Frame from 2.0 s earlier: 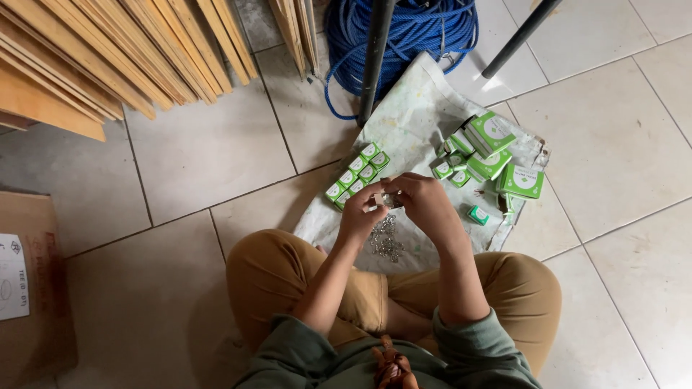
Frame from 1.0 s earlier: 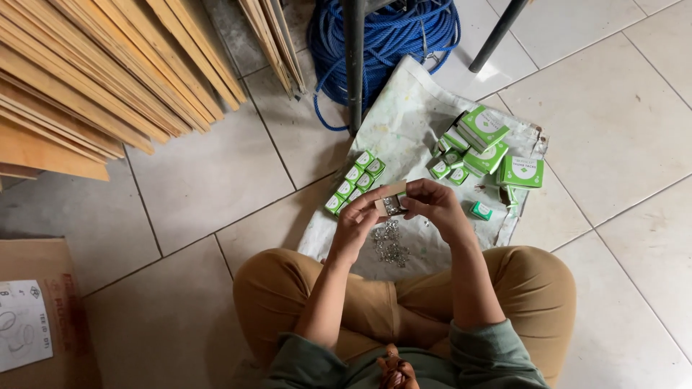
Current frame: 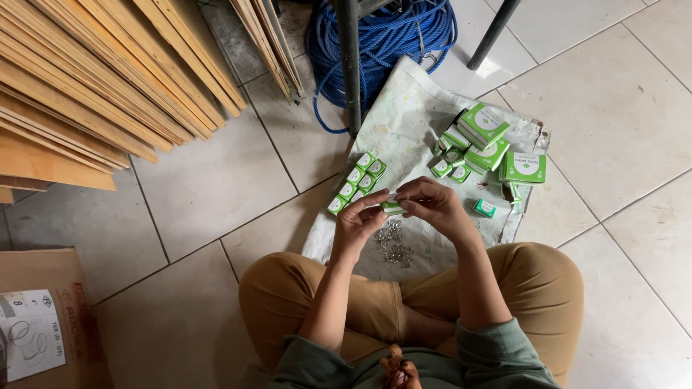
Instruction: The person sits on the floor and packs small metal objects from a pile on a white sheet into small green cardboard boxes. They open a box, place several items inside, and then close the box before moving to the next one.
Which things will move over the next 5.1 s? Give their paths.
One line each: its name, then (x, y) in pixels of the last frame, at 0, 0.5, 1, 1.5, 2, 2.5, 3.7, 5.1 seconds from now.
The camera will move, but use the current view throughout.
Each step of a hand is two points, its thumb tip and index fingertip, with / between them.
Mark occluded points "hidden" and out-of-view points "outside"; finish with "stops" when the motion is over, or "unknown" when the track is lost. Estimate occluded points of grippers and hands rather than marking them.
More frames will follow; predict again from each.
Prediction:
small green cardboard box: (393, 204) (392, 202) (389, 206) (397, 193) (346, 211) (348, 226) (364, 215) (364, 215)
small green cardboard box: (441, 168) (441, 168) (441, 168) (441, 168) (441, 168) (441, 168) (442, 165) (438, 229)
left hand: (388, 214)/(386, 196) (388, 215)/(384, 193) (384, 210)/(383, 197) (378, 206)/(366, 186) (389, 215)/(378, 196) (328, 192)/(314, 180) (351, 195)/(347, 182) (412, 247)/(415, 217)
right hand: (400, 206)/(398, 196) (396, 208)/(395, 197) (395, 214)/(391, 204) (411, 199)/(415, 188) (380, 214)/(381, 204) (370, 229)/(368, 222) (443, 177)/(438, 166) (426, 201)/(428, 194)

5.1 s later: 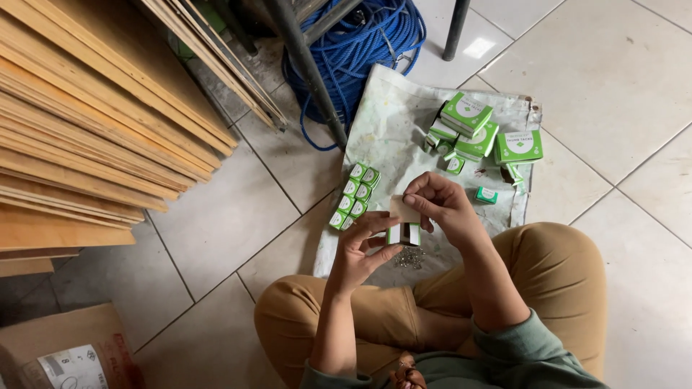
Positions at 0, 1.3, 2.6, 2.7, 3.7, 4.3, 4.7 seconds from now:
small green cardboard box: (402, 229) (377, 215) (362, 210) stops
left hand: (400, 248)/(396, 219) (368, 229)/(372, 208) (360, 221)/(357, 201) stops
right hand: (407, 201)/(408, 194) (401, 212)/(394, 185) (419, 208)/(416, 210) (423, 207)/(420, 205) (411, 227)/(411, 220) (414, 221)/(412, 215) (409, 223)/(408, 220)

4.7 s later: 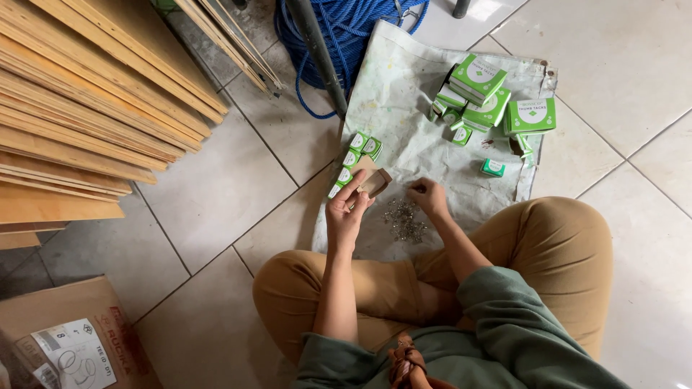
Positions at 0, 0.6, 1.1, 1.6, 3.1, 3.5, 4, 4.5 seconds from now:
right hand: (410, 193)/(409, 190) (395, 196)/(395, 194) (394, 196)/(394, 193) (439, 187)/(441, 185) (415, 200)/(417, 198) (416, 201)/(413, 198) (408, 203)/(411, 197) (402, 175)/(399, 167)

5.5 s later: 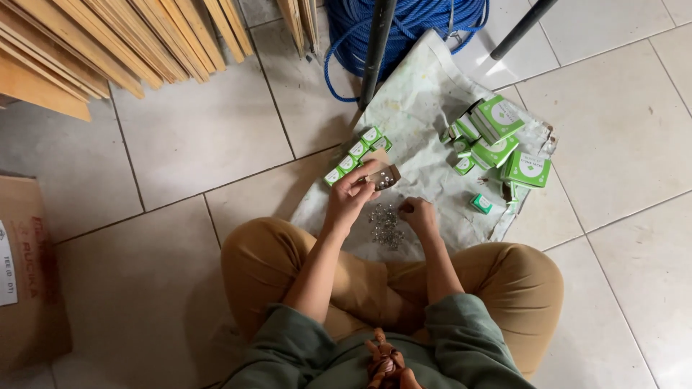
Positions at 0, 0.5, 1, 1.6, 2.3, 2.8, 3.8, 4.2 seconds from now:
right hand: (402, 212)/(401, 207) (402, 204)/(402, 199) (393, 205)/(396, 204) (406, 198)/(403, 201) (403, 204)/(400, 196) (396, 203)/(395, 201) (393, 198)/(393, 196) (403, 178)/(401, 175)

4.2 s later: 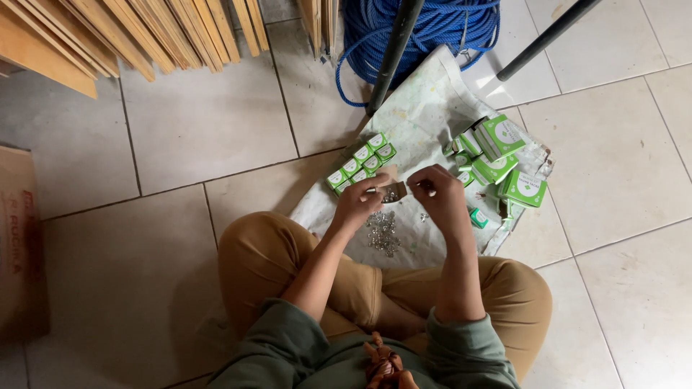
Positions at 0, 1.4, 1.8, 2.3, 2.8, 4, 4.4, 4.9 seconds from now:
right hand: (411, 186)/(410, 182) (398, 215)/(396, 208) (398, 213)/(397, 208) (402, 209)/(400, 208) (395, 211)/(397, 210) (389, 212)/(391, 205) (385, 212)/(385, 208) (425, 182)/(425, 177)

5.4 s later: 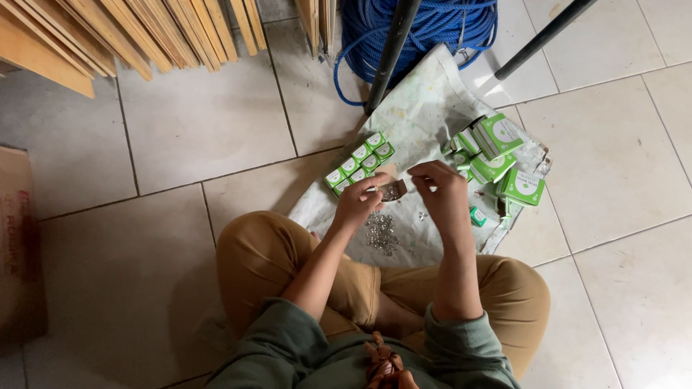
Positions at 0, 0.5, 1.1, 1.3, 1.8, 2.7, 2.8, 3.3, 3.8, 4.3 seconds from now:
small green cardboard box: (390, 189) (390, 180) (414, 186) (429, 188) (441, 194) (432, 191) (431, 191) (433, 193) (430, 195) (428, 196)
left hand: (381, 193)/(386, 174) (381, 186)/(385, 166) (401, 192)/(409, 171) (414, 193)/(424, 173) (423, 198)/(433, 179) (415, 198)/(425, 175) stops
right hand: (415, 180)/(410, 172) (387, 225)/(387, 214) (372, 219)/(379, 203) (385, 210)/(390, 200) (396, 207)/(399, 205) (398, 211)/(399, 213) (399, 228)/(400, 229) (399, 204)/(398, 202) (405, 209)/(403, 204) (409, 203)/(407, 202)

